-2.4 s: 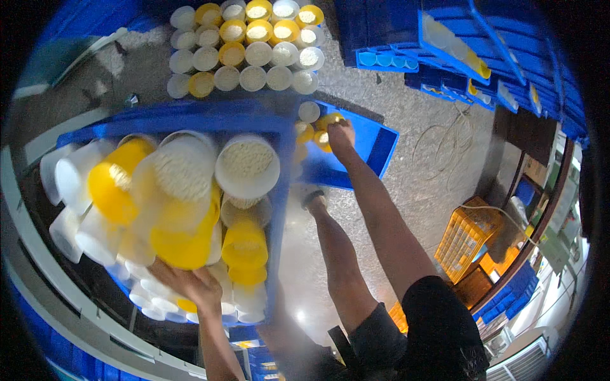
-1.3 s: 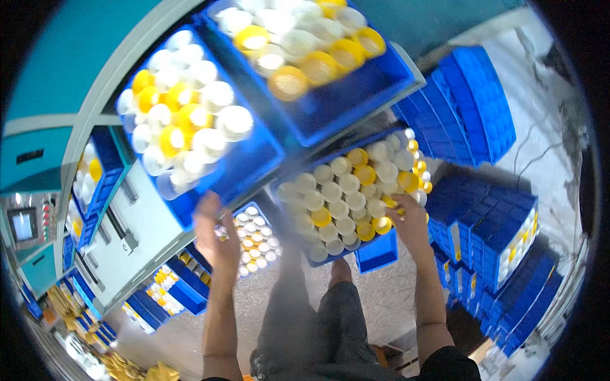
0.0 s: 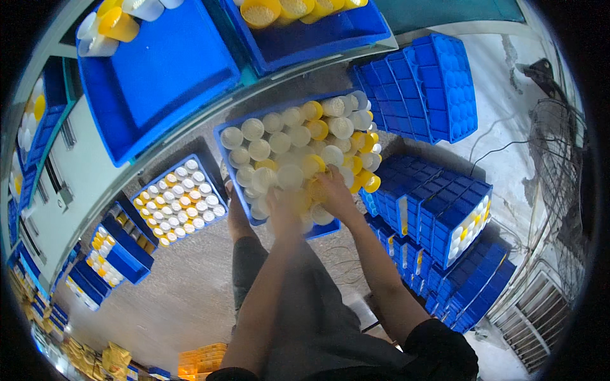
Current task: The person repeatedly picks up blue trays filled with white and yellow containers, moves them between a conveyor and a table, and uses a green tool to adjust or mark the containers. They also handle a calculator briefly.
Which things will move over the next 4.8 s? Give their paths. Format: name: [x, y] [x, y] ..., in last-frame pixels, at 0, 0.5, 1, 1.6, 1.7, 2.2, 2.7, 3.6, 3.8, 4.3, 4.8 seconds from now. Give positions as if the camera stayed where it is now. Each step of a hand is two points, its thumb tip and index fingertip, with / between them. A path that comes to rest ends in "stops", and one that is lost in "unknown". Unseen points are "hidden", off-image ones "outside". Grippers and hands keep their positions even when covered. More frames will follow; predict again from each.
large bunch of white and yellow cups: [297, 176] [297, 174] [270, 156] hidden hidden hidden hidden hidden hidden hidden hidden
small bunch of yellow and white cups: [105, 27] [105, 27] [105, 27] [102, 37] [86, 66] [219, 172] [260, 138] [254, 132] [260, 133] [270, 129] [270, 129]
small bunch of white cups: [152, 6] [152, 6] [152, 6] outside outside [299, 126] [307, 129] [311, 127] [310, 126] [311, 117] [311, 117]
large bunch of white and yellow cups: [295, 10] [295, 10] [295, 10] [295, 10] [295, 10] [295, 10] [295, 10] [295, 10] [295, 10] [295, 10] outside
left hand: [292, 208]/[289, 184] [295, 203]/[291, 175] [131, 87]/[122, 73] [97, 45]/[95, 40] [76, 86]/[77, 75] [215, 183]/[216, 175] [260, 146]/[257, 138] [256, 141]/[254, 124] [266, 151]/[262, 129] [275, 3]/outside [280, 2]/outside
right hand: [319, 190]/[318, 176] [331, 188]/[320, 168] [281, 164]/[275, 144] outside [160, 6]/[151, 3] [310, 137]/[306, 133] [309, 134]/[309, 134] [303, 148]/[304, 129] [305, 149]/[304, 129] [340, 13]/outside outside

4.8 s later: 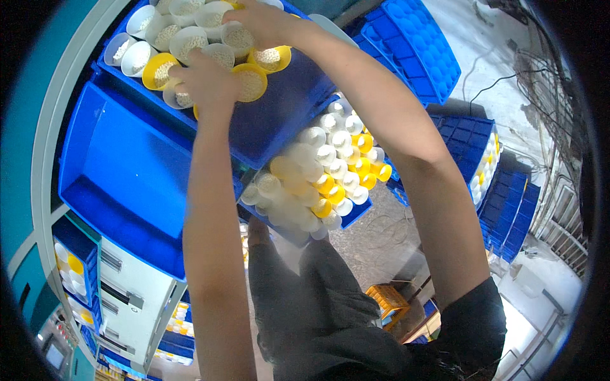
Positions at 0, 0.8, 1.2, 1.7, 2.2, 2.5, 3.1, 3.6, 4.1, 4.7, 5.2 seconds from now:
empty blue tray: [129, 176] [129, 176] [129, 176] [129, 176] [129, 176] [129, 176] [129, 176] [129, 176] [129, 176] [144, 177] [267, 342]
empty blue tray: [248, 95] [248, 95] [248, 95] [248, 95] [248, 95] [248, 95] [248, 95] [248, 95] [248, 95] [289, 71] [259, 270]
large bunch of white and yellow cups: [217, 59] [337, 207] [322, 197] [331, 200] [331, 200] [331, 200] [331, 200] [331, 200] [331, 200] hidden hidden
small bunch of white cups: [135, 43] [135, 43] [135, 43] [135, 43] [160, 40] [194, 60] [282, 207] [277, 187] [268, 199] hidden hidden
small bunch of white cups: [186, 8] [186, 8] [186, 8] [186, 8] [236, 16] [266, 25] [324, 160] [313, 162] [305, 170] hidden hidden
left hand: [225, 74]/[196, 50] [341, 232]/[332, 212] [332, 228]/[312, 207] [247, 178]/[236, 162] [160, 37]/[156, 30] [191, 63]/[182, 46] [288, 216]/[284, 209] [287, 195]/[284, 182] [302, 202]/[290, 184] [189, 247]/[194, 242] [321, 346]/[315, 341]
right hand: [250, 40]/[228, 23] [358, 209]/[350, 196] [348, 204]/[340, 191] [317, 124]/[308, 109] outside [291, 15]/[277, 7] [336, 164]/[327, 158] [327, 168]/[316, 165] [310, 147]/[310, 131] [347, 75]/[341, 78] [369, 248]/[346, 228]

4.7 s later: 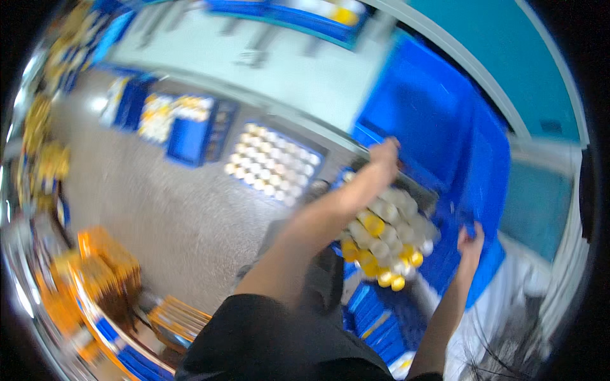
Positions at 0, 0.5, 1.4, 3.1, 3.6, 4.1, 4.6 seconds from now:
empty blue tray: [415, 110] [204, 234] outside hidden hidden hidden hidden
empty blue tray: [474, 195] [391, 197] [116, 299] hidden hidden hidden hidden
left hand: [393, 143]/[392, 146] [224, 285]/[228, 276] [201, 379]/[203, 375] outside outside outside outside
right hand: [475, 225]/[470, 223] [409, 275]/[411, 255] [109, 299]/[109, 295] outside outside outside outside

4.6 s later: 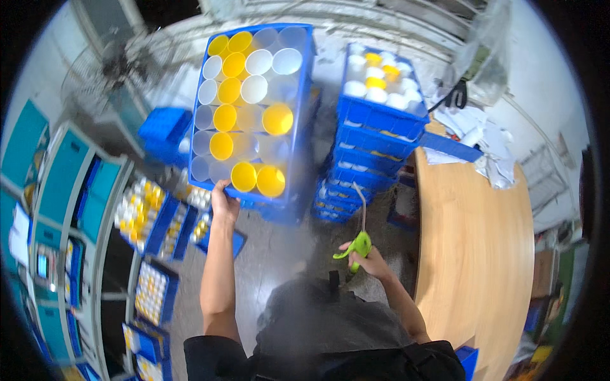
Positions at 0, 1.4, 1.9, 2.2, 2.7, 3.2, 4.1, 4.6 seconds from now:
green air blow gun: [360, 245] [291, 314] [298, 309] [287, 350] outside outside [190, 353] [168, 359]
blue tray of empty white and yellow cups: [250, 112] [262, 331] [268, 332] [267, 336] [266, 344] [245, 354] [195, 353] [182, 351]
left hand: [227, 180]/[230, 178] [255, 365]/[250, 363] [259, 366]/[251, 363] [260, 361]/[239, 362] [261, 361]/[241, 368] [245, 368]/[231, 373] outside/[212, 380] [200, 380]/[202, 378]
right hand: [352, 253]/[346, 250] [306, 286]/[315, 269] [306, 283]/[319, 271] [297, 322]/[300, 304] [286, 353]/[284, 335] [286, 364]/[287, 349] [234, 322]/[247, 315] [216, 333]/[228, 322]

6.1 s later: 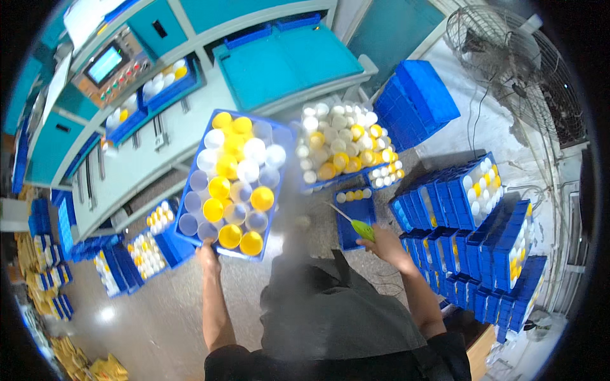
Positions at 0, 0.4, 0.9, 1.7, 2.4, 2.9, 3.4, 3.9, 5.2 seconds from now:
green air blow gun: [363, 230] [366, 244] [390, 273] [429, 339] [466, 339] [426, 359] [428, 355] [440, 349] [413, 380]
blue tray of empty white and yellow cups: [234, 183] [258, 99] [254, 65] stops
blue tray of empty white and yellow cups: [510, 246] [510, 246] [510, 246] [513, 248] [496, 243] [409, 326] [391, 337] [386, 341] [391, 353]
left hand: [212, 241]/[210, 236] [254, 127]/[255, 130] [309, 190]/[305, 191] [505, 266]/[500, 259] [466, 278]/[466, 273] [389, 342]/[377, 341] [361, 356]/[356, 353] [348, 361]/[344, 358] [371, 367]/[355, 363]
right hand: [358, 244]/[370, 237] [360, 252]/[368, 251] [380, 275]/[397, 274] [424, 339]/[425, 340] [464, 340]/[465, 336] [426, 365]/[431, 355] [425, 361]/[431, 353] [435, 356]/[443, 350] outside/[418, 376]

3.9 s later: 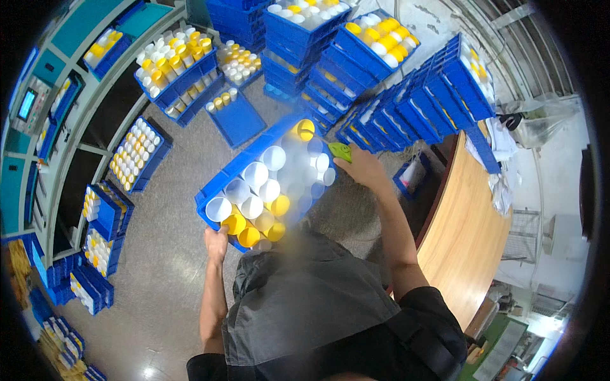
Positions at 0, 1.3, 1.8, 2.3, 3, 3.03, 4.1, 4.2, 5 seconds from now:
green air blow gun: [340, 150] [326, 217] [317, 233] [325, 213] [354, 176] [353, 177] [328, 222] [326, 226] [315, 228]
blue tray of empty white and yellow cups: [269, 186] [285, 200] [269, 203] [261, 200] [266, 195] [266, 194] [256, 200] stops
left hand: [225, 227]/[223, 227] [260, 226]/[231, 224] [245, 228]/[226, 230] [235, 234]/[224, 236] [231, 242]/[231, 245] [231, 242]/[231, 246] [229, 236]/[228, 240] [229, 234]/[228, 239] [232, 224]/[231, 230]
right hand: [338, 162]/[352, 154] [328, 229]/[334, 209] [323, 243]/[328, 228] [327, 224]/[335, 210] [351, 186]/[362, 180] [352, 187]/[362, 182] [330, 233]/[334, 217] [328, 236]/[333, 222] [317, 240]/[323, 227]

